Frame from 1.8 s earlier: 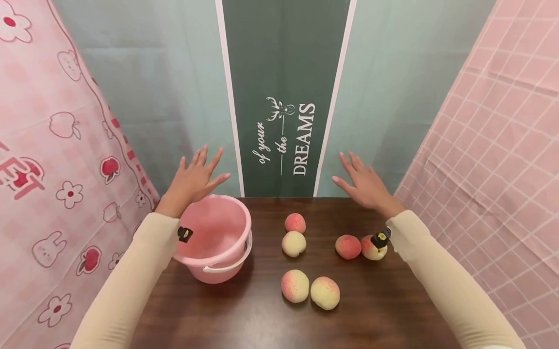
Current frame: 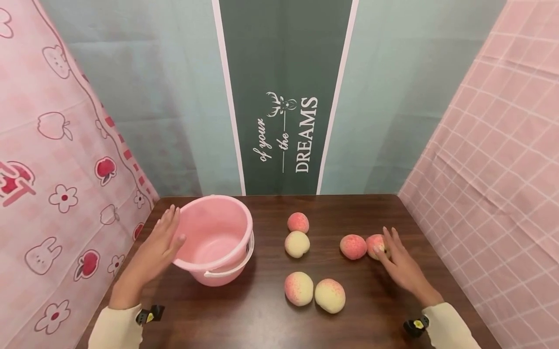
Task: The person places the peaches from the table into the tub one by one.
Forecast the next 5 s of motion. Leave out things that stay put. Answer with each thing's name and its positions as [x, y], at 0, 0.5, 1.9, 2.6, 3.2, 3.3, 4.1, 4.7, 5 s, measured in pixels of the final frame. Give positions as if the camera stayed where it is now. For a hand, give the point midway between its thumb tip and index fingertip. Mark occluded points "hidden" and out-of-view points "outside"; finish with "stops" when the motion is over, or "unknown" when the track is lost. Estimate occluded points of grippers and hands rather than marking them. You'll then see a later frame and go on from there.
pink plastic bucket with white handle: [212, 240] [222, 237] [242, 230] [244, 230] [245, 230] [245, 230] [251, 229] stops
pink and yellow peach with dark stem: [377, 246] [377, 246] [377, 246] [379, 242] [374, 226] [372, 224] [346, 204] [324, 196] [316, 196]
left hand: [184, 224] [201, 224] [222, 216] unknown
right hand: [388, 240] [388, 244] [389, 246] [391, 242] [384, 226] [383, 224] [355, 203] [332, 195] [324, 195]

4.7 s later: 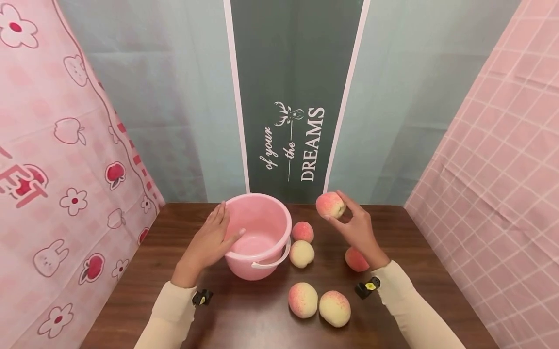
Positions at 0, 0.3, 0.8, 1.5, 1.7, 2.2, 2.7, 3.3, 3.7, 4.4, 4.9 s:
pink and yellow peach with dark stem: [330, 206] [323, 205] [311, 203] [293, 205] [289, 207] [282, 209] [277, 212] [268, 224] [245, 250] stops
right hand: [338, 205] [330, 205] [316, 204] [296, 207] [291, 210] [284, 213] [277, 217] [273, 221] [274, 223] [290, 217] [299, 224]

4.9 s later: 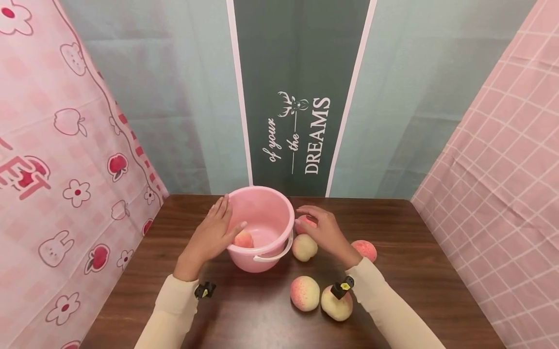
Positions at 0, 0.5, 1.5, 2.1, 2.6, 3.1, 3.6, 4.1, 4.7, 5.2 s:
pale yellow peach: [305, 247] [305, 247] [303, 248] [304, 248] [301, 255] [300, 257] [300, 257] [304, 249] [309, 227] [315, 216]
right hand: [302, 218] [306, 231] [310, 244] [309, 248] [307, 254] [303, 258] [303, 259] [306, 249] [316, 228] [322, 217]

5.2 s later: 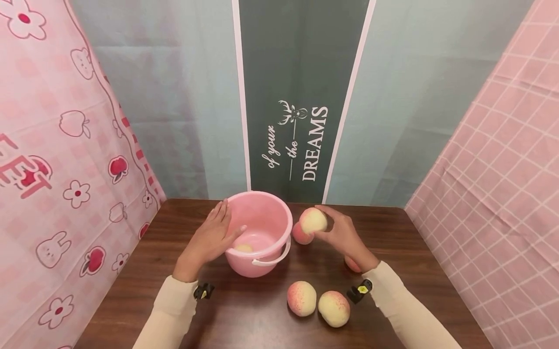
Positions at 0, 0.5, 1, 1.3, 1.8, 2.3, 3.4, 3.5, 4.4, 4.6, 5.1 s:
pale yellow peach: [313, 221] [313, 216] [310, 212] [308, 211] [302, 209] [291, 209] [272, 216] [271, 216] [269, 245] stops
right hand: [319, 222] [320, 216] [318, 212] [315, 210] [308, 209] [297, 209] [276, 217] [276, 217] [279, 221] [282, 222] [292, 225]

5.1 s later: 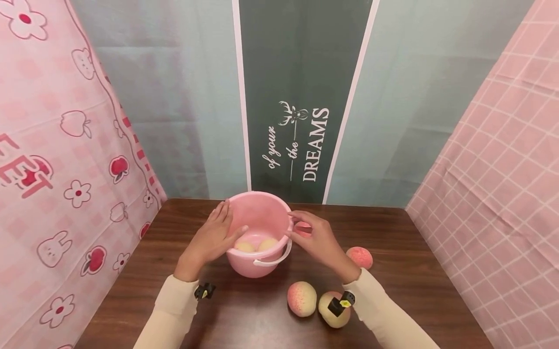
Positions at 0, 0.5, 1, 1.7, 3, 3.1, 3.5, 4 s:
right hand: [292, 226] [305, 224] [318, 229] [332, 235] [354, 245] [356, 246] [359, 249] [364, 252]

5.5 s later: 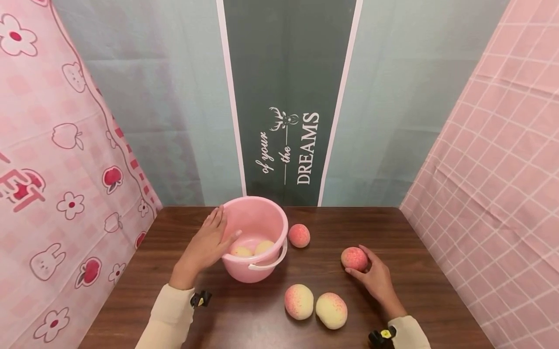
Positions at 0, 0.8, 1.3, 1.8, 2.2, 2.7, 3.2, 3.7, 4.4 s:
reddish pink peach: [355, 259] [354, 260] [354, 260] [355, 255] [356, 252] [352, 248] [350, 244] [345, 238] [334, 230]
right hand: [361, 260] [362, 260] [362, 261] [362, 255] [363, 253] [361, 249] [357, 244] [352, 239] [341, 230]

